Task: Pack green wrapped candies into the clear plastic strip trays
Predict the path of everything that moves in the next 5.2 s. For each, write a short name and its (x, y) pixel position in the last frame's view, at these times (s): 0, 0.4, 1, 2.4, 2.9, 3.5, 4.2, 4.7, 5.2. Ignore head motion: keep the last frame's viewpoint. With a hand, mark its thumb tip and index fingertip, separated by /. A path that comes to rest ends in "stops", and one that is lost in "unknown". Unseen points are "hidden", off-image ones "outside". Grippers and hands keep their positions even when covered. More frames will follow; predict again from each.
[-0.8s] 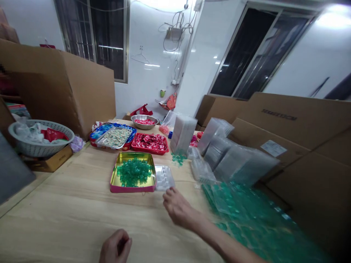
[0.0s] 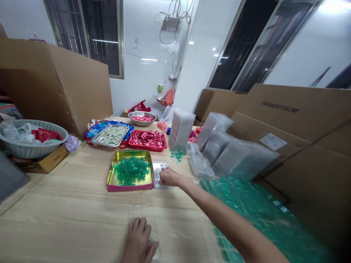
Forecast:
clear plastic strip tray: (143, 231) (134, 233) (131, 234) hidden hidden hidden hidden hidden hidden
clear plastic strip tray: hidden hidden (160, 176) (122, 230) (113, 229) hidden hidden hidden hidden
clear plastic strip tray: hidden hidden hidden (161, 175) (164, 210) (151, 230) (111, 234) (88, 232) hidden
clear plastic strip tray: hidden hidden hidden hidden hidden (161, 176) (161, 178) (133, 232) (131, 225)
left hand: (153, 243)/(152, 235) (142, 244)/(141, 237) (140, 244)/(139, 238) (127, 252)/(134, 225) (125, 248)/(130, 216) outside/(165, 223) (118, 260)/(128, 224) (94, 259)/(106, 222) (139, 246)/(144, 216)
right hand: (166, 182)/(164, 183) (166, 183)/(164, 184) (167, 183)/(166, 184) (164, 184)/(163, 185) (165, 218)/(165, 219) (165, 185)/(164, 186) (171, 190)/(168, 190) (125, 249)/(127, 246) (143, 176)/(138, 175)

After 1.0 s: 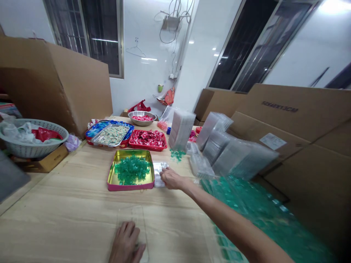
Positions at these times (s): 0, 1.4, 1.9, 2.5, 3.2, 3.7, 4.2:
clear plastic strip tray: (161, 175) (123, 228) (115, 227) hidden hidden hidden hidden
clear plastic strip tray: hidden (161, 175) (164, 209) (152, 229) (112, 232) (89, 231) hidden
clear plastic strip tray: hidden hidden hidden (162, 176) (162, 177) (134, 231) (131, 224)
left hand: (141, 242)/(140, 236) (128, 250)/(135, 224) (127, 247)/(131, 215) (168, 261)/(166, 221) (119, 258)/(128, 223) (95, 258)/(107, 221) (140, 244)/(145, 215)
right hand: (168, 182)/(166, 183) (165, 183)/(163, 184) (166, 217)/(166, 218) (166, 184)/(165, 185) (171, 189)/(169, 188) (126, 247)/(128, 244) (143, 175)/(139, 174)

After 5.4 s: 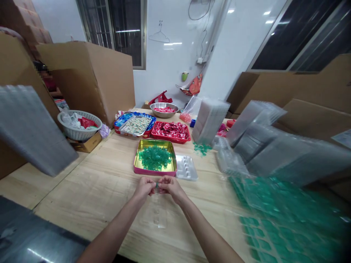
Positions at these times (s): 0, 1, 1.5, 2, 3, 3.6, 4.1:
green wrapped candy: hidden (162, 164) (159, 178) (157, 192) stops
green wrapped candy: hidden hidden hidden hidden (158, 163) (160, 170) (158, 200)
left hand: (159, 182)/(156, 186) (156, 187)/(158, 189) (155, 174)/(156, 178) (157, 193)/(156, 191) (154, 188)/(156, 190) (153, 181)/(152, 182) (159, 198)/(157, 199)
right hand: (157, 184)/(160, 183) (164, 166)/(160, 164) (164, 181)/(158, 179) (163, 195)/(156, 196) (161, 164)/(158, 164) (159, 170)/(159, 169) (160, 202)/(163, 198)

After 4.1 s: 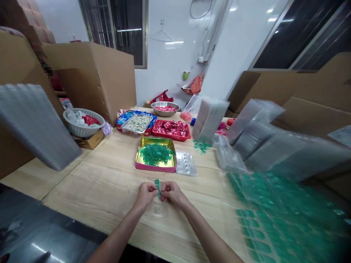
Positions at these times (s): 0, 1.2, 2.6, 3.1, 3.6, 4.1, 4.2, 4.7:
green wrapped candy: hidden hidden hidden (159, 191) (158, 196) (157, 202) stops
left hand: (160, 191)/(157, 192) (155, 191)/(156, 192) (156, 178)/(154, 178) (159, 194)/(159, 190) (159, 196)/(156, 194) (154, 200)/(156, 201) stops
right hand: (161, 195)/(163, 191) (157, 162)/(155, 160) (183, 149)/(183, 150) (160, 196)/(160, 194) (159, 198)/(160, 196) (163, 200)/(159, 201) (163, 196)/(160, 199) (159, 159)/(156, 159)

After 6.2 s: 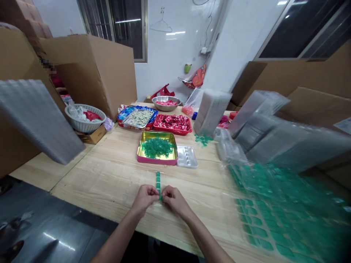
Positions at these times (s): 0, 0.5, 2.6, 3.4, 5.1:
clear plastic strip tray: hidden hidden hidden (130, 192) (155, 178)
clear plastic strip tray: (159, 188) (158, 189) (346, 200) hidden hidden
right hand: (164, 199)/(163, 198) (165, 199)/(159, 198) outside (206, 170)/(206, 169) (181, 138)/(180, 139)

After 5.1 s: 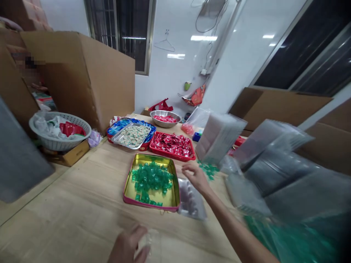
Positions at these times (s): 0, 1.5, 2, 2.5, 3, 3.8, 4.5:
clear plastic strip tray: (144, 250) outside outside outside outside outside outside
left hand: (145, 231)/(149, 227) (148, 232)/(150, 235) (144, 245)/(148, 236) (146, 239)/(147, 233) (145, 225)/(145, 236) (144, 221)/(144, 230) (144, 219)/(145, 222)
right hand: (184, 172)/(183, 173) (155, 237)/(152, 241) (157, 245)/(152, 244) (156, 241)/(151, 240) (156, 243)/(144, 237) (147, 242)/(139, 244) (152, 207)/(152, 205)

